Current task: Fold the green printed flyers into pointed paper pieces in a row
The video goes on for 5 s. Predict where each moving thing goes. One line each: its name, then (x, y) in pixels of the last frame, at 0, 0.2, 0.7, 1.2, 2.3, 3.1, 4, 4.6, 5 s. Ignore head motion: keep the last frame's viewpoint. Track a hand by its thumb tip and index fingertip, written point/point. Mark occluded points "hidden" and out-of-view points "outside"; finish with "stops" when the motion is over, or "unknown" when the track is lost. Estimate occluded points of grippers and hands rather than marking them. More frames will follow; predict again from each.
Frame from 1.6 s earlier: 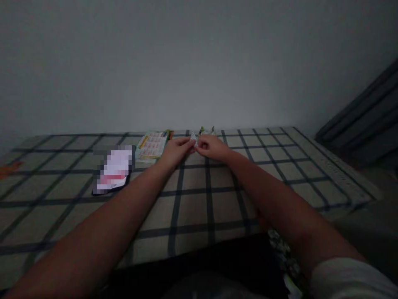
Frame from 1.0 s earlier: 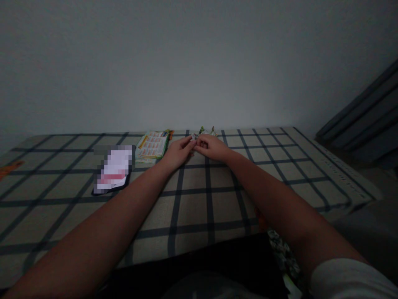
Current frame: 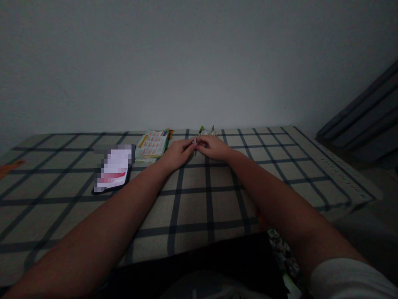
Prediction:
left hand: (198, 145)/(200, 146) (198, 144)/(201, 144) (198, 144)/(200, 142) (197, 145)/(200, 147) (196, 149)/(199, 138) (192, 146)/(193, 140) (197, 145)/(192, 131) (198, 145)/(195, 147) (196, 144)/(193, 147)
right hand: (195, 148)/(196, 149) (194, 149)/(196, 149) (196, 149)/(197, 149) (197, 149)/(197, 149) (198, 149)/(196, 147) (201, 145)/(194, 141) (197, 143)/(195, 135) (196, 141)/(195, 138) (197, 142)/(195, 140)

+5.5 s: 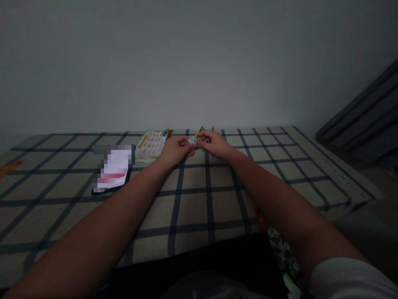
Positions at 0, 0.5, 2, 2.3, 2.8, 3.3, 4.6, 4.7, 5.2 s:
left hand: (199, 145)/(196, 143) (199, 147)/(194, 147) (199, 143)/(196, 144) (198, 142)/(196, 144) (198, 142)/(196, 141) (196, 139)/(193, 139) (193, 136)/(185, 136) (194, 138)/(189, 134) (196, 139)/(191, 131)
right hand: (197, 144)/(195, 139) (194, 145)/(196, 143) (195, 137)/(197, 140) (194, 140)/(198, 144) (195, 140)/(197, 144) (196, 137)/(198, 139) (202, 127)/(204, 130) (201, 129)/(204, 131) (198, 127)/(201, 132)

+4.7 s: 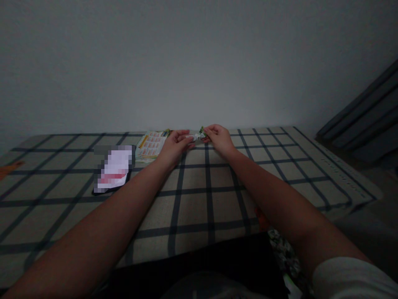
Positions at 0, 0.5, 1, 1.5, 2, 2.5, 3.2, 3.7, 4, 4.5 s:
left hand: (195, 138)/(189, 134) (196, 140)/(192, 132) (196, 140)/(191, 133) (197, 138)/(195, 141) (197, 138)/(192, 146) (197, 138)/(193, 145) (195, 140)/(192, 147) (194, 138)/(189, 150) (192, 137)/(187, 150) (196, 141)/(197, 146)
right hand: (201, 129)/(204, 132) (198, 128)/(201, 132) (193, 140)/(197, 141) (195, 138)/(198, 138) (194, 139)/(196, 139) (194, 139)/(197, 139) (194, 143)/(196, 145) (191, 145)/(200, 151) (191, 145)/(197, 150) (194, 145)/(199, 149)

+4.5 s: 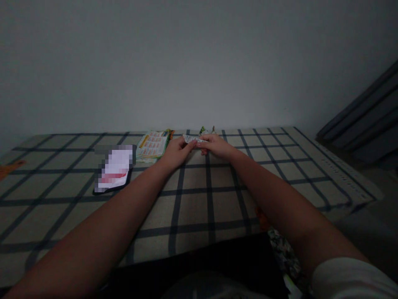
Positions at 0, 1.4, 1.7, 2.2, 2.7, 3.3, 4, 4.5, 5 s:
left hand: (197, 141)/(197, 146) (193, 134)/(191, 146) (193, 138)/(190, 146) (192, 146)/(191, 150) (195, 146)/(191, 153) (194, 147)/(188, 153) (190, 144)/(184, 152) (188, 144)/(185, 152) (193, 149)/(194, 144)
right hand: (195, 145)/(199, 149) (193, 145)/(203, 146) (195, 138)/(202, 148) (197, 147)/(197, 148) (197, 147)/(199, 147) (196, 146)/(200, 149) (194, 144)/(197, 144) (193, 155)/(192, 153) (195, 147)/(195, 147)

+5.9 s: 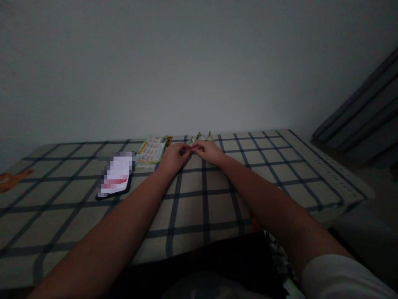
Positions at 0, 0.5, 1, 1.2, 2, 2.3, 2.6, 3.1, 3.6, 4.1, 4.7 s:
small folded pointed paper piece: (192, 142) (191, 139) (193, 138) (191, 138) (182, 141) stops
green printed flyer: (152, 150) (152, 150) (152, 150) (152, 150) (152, 150) (152, 148) (156, 146) (179, 136) (190, 144) (187, 141) (189, 138)
left hand: (191, 151)/(190, 150) (190, 147)/(189, 147) (190, 146)/(190, 142) (190, 147)/(190, 141) (170, 151)/(166, 152) (170, 151)/(169, 153) (169, 147)/(170, 149) (173, 139)/(172, 139) (183, 143)/(181, 145) (184, 142)/(182, 140) (182, 143)/(182, 140)
right hand: (193, 151)/(190, 151) (195, 151)/(193, 151) (194, 151)/(192, 153) (194, 151)/(192, 153) (193, 152)/(193, 154) (193, 152)/(193, 154) (193, 152)/(193, 154) (193, 146)/(193, 149) (197, 140)/(198, 143) (200, 137)/(202, 133) (196, 139)/(202, 143)

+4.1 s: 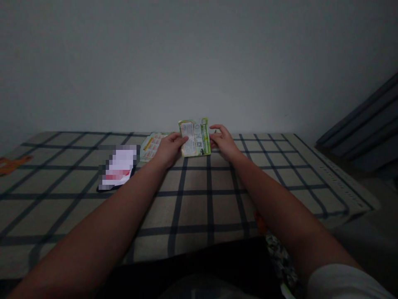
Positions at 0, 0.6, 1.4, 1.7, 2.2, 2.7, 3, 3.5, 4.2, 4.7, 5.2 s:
green printed flyer: (195, 138) (197, 135) (199, 137) (197, 143) (197, 143) (200, 151) (203, 153) (201, 150) (202, 153) (200, 148) (201, 148)
left hand: (190, 138)/(188, 137) (188, 139)/(188, 136) (195, 141)/(193, 142) (196, 142)/(196, 142) (197, 142)/(196, 145) (200, 146)/(198, 146) (203, 150)/(201, 151) (201, 147)/(198, 147) (202, 147)/(200, 150) (198, 143)/(196, 147) (198, 143)/(197, 147)
right hand: (207, 134)/(208, 130) (203, 136)/(208, 140) (209, 131)/(211, 130) (205, 134)/(208, 135) (205, 134)/(208, 134) (203, 139)/(204, 139) (202, 141)/(202, 140) (202, 136)/(204, 139) (202, 139)/(204, 140) stops

